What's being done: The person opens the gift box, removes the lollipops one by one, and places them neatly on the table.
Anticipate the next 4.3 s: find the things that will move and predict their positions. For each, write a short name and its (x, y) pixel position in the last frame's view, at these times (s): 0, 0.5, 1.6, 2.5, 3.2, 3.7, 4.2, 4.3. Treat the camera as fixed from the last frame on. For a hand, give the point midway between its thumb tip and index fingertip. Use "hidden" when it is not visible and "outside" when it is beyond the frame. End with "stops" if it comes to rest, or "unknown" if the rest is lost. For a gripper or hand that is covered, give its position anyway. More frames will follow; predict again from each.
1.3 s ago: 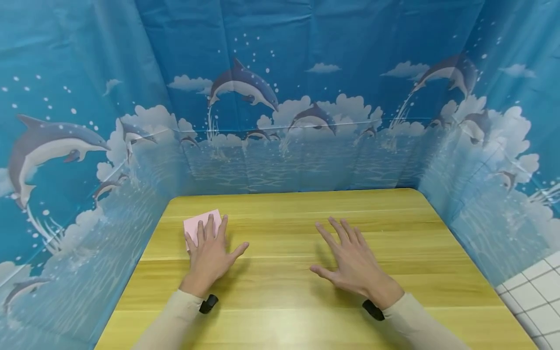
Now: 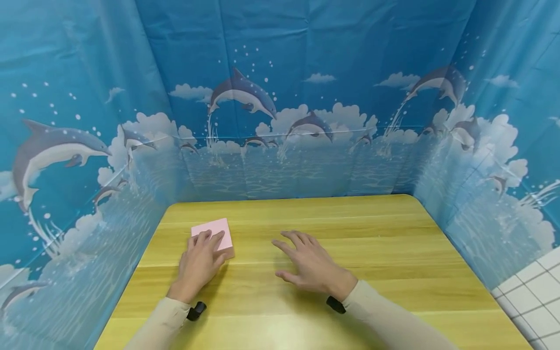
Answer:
pink gift box lid: (212, 236) (223, 240) (252, 250) (276, 259) (292, 259) (298, 259) stops
pink gift box base: (214, 248) (224, 251) (253, 260) (277, 268) (292, 268) (299, 268) stops
left hand: (233, 244) (242, 248) (263, 263) (279, 271) (294, 273) (301, 273) (296, 261) (296, 260)
right hand: (282, 257) (266, 261) (276, 266) (302, 273) (311, 267) (317, 265) (313, 258) (313, 259)

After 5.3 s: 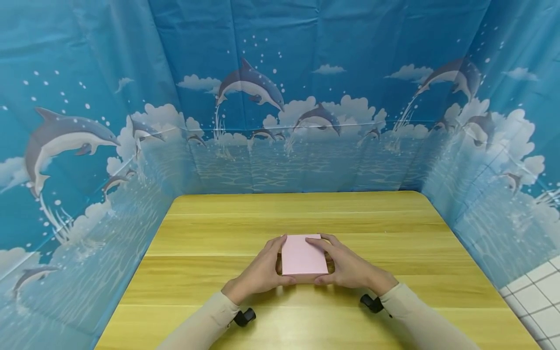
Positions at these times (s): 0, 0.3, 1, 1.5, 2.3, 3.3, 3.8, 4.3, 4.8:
pink gift box lid: (304, 255) (304, 254) (303, 254) (303, 251) (297, 243) (288, 238) (280, 235) (271, 234) (264, 230)
left hand: (300, 256) (300, 256) (300, 256) (299, 253) (294, 245) (285, 236) (275, 233) (265, 231) (258, 229)
right hand: (318, 259) (319, 260) (319, 259) (320, 255) (321, 241) (311, 238) (307, 232) (297, 233) (292, 231)

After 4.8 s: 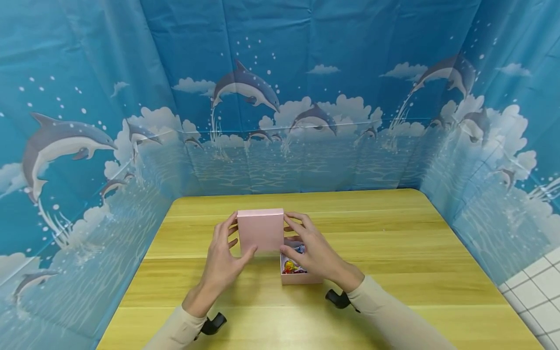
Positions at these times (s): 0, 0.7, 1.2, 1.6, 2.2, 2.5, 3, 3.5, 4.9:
pink gift box lid: (261, 230) (254, 230) (247, 235) (245, 238) (248, 245) (249, 246) (250, 252) stops
left hand: (255, 229) (247, 234) (242, 241) (240, 245) (242, 255) (243, 259) (243, 262) (246, 261) (280, 254)
right hand: (289, 230) (283, 235) (277, 243) (273, 248) (272, 257) (273, 260) (274, 263) (277, 259) (294, 251)

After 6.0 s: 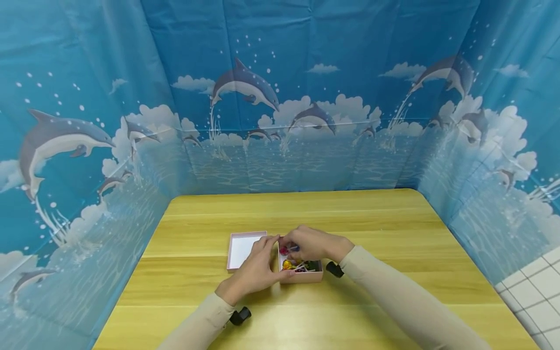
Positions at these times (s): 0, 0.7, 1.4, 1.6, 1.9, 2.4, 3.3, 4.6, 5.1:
pink lollipop: (284, 252) (289, 257) (289, 256) (288, 254) (289, 250) (292, 242) (308, 233) (324, 230) (321, 228)
right hand: (291, 255) (296, 260) (295, 256) (296, 253) (295, 250) (297, 242) (313, 235) (331, 230) (327, 229)

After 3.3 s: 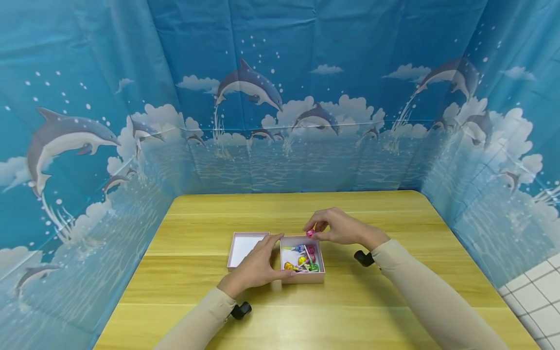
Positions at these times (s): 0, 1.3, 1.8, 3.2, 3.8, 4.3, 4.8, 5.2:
pink lollipop: (311, 233) (327, 231) (324, 229) stops
right hand: (316, 236) (333, 231) (329, 230) (330, 225) (321, 229) (308, 242) (298, 251) (295, 262)

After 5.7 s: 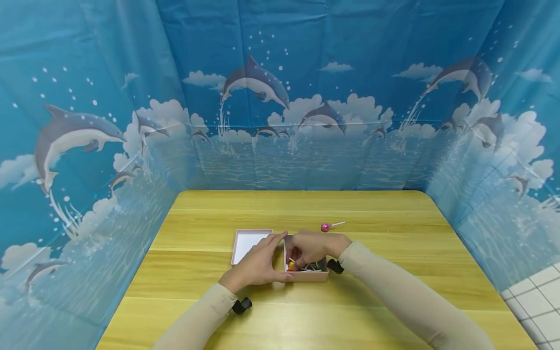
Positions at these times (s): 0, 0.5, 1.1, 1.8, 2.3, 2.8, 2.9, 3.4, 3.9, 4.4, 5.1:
yellow lollipop: (291, 265) (293, 261) (294, 249) (299, 235) (308, 233) (314, 233) (315, 233) (322, 231) (327, 229) (330, 231) (328, 234)
right hand: (300, 267) (301, 264) (299, 251) (304, 238) (313, 237) (319, 236) (320, 235) (327, 233) (332, 231) stops

